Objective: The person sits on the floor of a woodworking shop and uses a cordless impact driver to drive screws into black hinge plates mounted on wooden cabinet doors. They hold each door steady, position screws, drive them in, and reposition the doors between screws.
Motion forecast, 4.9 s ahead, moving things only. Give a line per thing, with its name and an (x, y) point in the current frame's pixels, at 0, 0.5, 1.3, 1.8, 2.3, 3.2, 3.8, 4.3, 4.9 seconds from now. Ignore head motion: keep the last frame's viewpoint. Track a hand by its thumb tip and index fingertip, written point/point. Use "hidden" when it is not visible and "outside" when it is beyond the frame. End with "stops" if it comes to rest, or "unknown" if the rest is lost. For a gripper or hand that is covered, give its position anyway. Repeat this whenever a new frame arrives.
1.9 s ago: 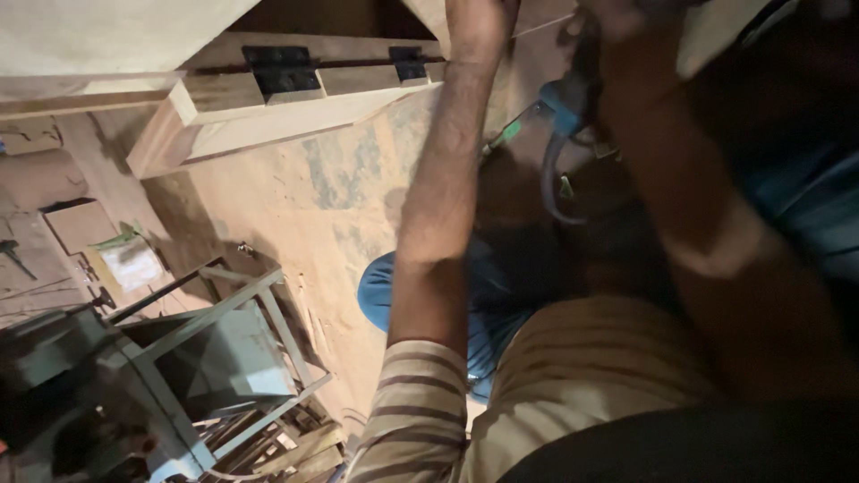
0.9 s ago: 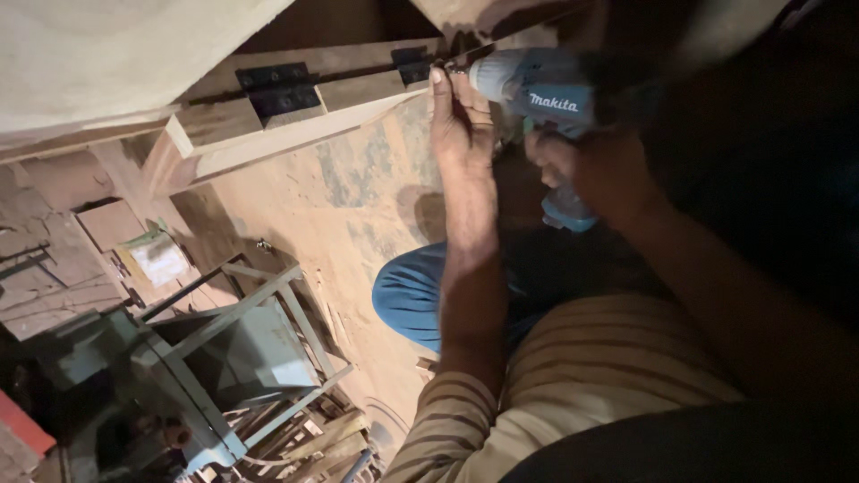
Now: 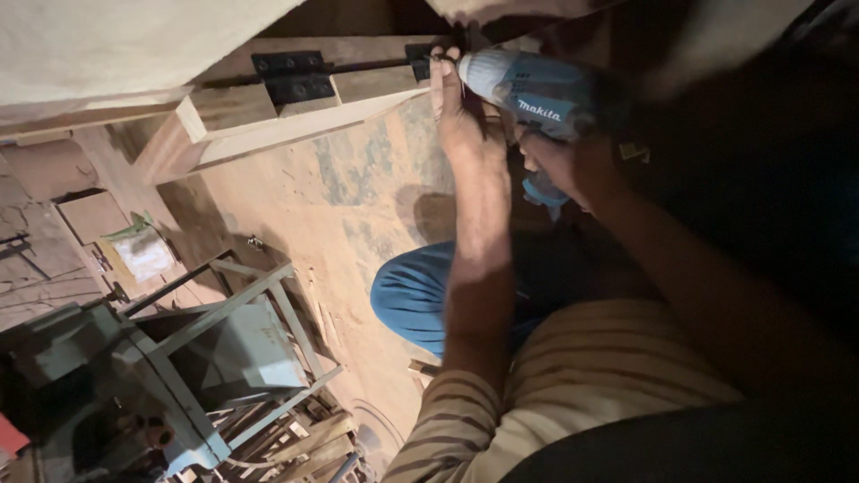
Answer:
blue Makita impact driver: (540, 97) (527, 112) (505, 136) (508, 138) (507, 129) (526, 110) (533, 102) (539, 95) (540, 95)
left hand: (443, 69)/(441, 49) (444, 74)/(439, 48) (437, 88)/(480, 70) (467, 93)/(484, 78) (465, 81)/(483, 67) (470, 72)/(491, 52) (470, 61)/(488, 44) (472, 54)/(488, 30) (472, 52)/(488, 34)
right hand: (521, 138)/(527, 128) (511, 140)/(519, 113) (505, 148)/(511, 120) (512, 154)/(516, 124) (510, 146)/(513, 118) (512, 137)/(514, 108) (517, 138)/(517, 109) (522, 133)/(519, 104) (521, 125)/(517, 94)

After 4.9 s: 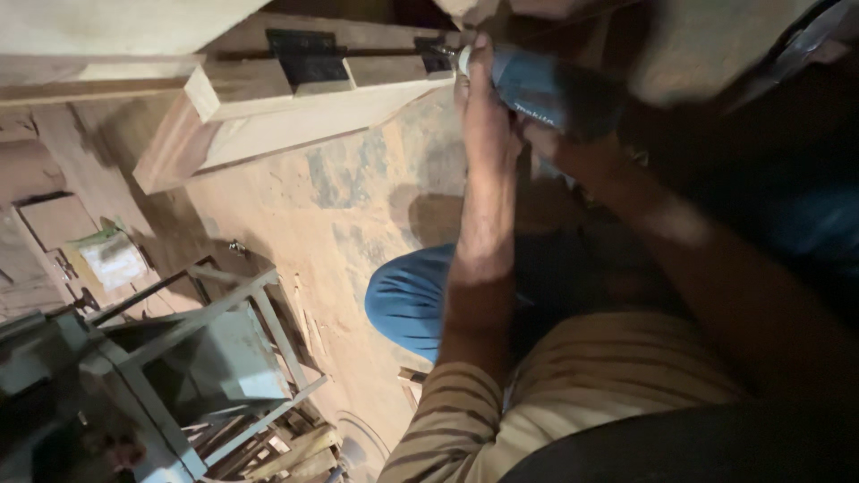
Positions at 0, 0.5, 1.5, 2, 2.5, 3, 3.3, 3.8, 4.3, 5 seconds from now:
blue Makita impact driver: (545, 95) (535, 88) (548, 71) (546, 66) (558, 47) (672, 66) (648, 66) (569, 38) (568, 41) (561, 29)
wooden cabinet door with black hinges: (289, 113) (289, 113) (284, 113) (283, 111) (289, 106) (347, 162) (322, 145) (288, 108) stops
left hand: (480, 49)/(494, 33) (389, 139)/(393, 132) (316, 129)/(305, 124) (316, 129)/(306, 125) (319, 126)/(308, 120) (391, 190)/(386, 196) (362, 173)/(351, 173) (314, 132)/(297, 120) stops
right hand: (525, 125)/(522, 93) (521, 126)/(520, 103) (530, 117)/(529, 108) (526, 107)/(526, 104) (541, 90)/(543, 75) (631, 80)/(626, 84) (603, 89)/(601, 87) (552, 68)/(542, 86) (551, 75)/(543, 100) (539, 74)/(543, 84)

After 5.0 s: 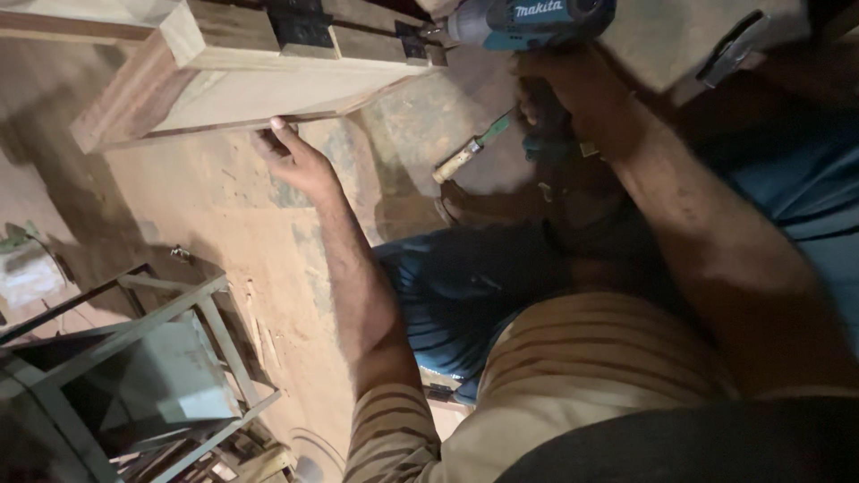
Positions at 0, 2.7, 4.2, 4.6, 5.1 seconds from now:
blue Makita impact driver: (534, 24) (578, 99) stops
wooden cabinet door with black hinges: (262, 81) (322, 88) outside outside outside
left hand: (276, 123)/(258, 113) (342, 168)/(334, 168) (580, 215)/(562, 179) (523, 27)/(443, 19) outside/(449, 9)

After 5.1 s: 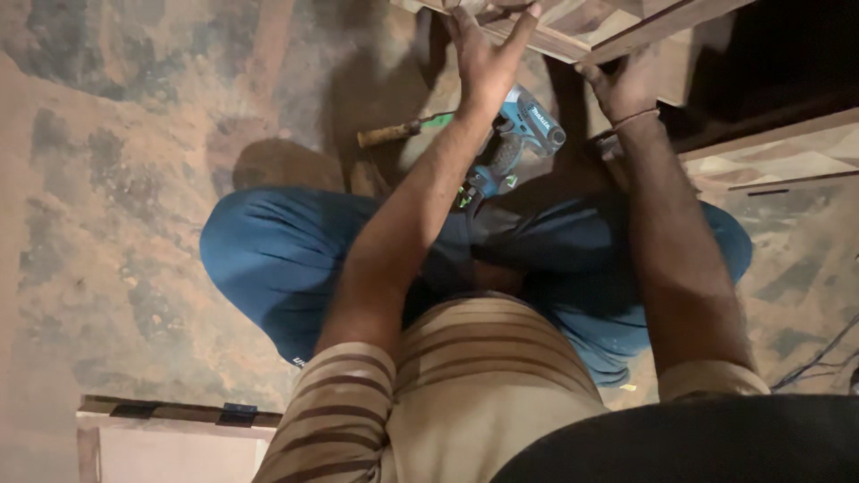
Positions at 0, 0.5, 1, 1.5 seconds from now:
wooden cabinet door with black hinges: (564, 21) (540, 25) outside outside
left hand: outside (535, 28)/outside (525, 41)/outside (528, 53)/outside
right hand: (561, 61)/(600, 13) (562, 51)/(599, 18) (567, 57)/(600, 32) (569, 63)/(589, 41)

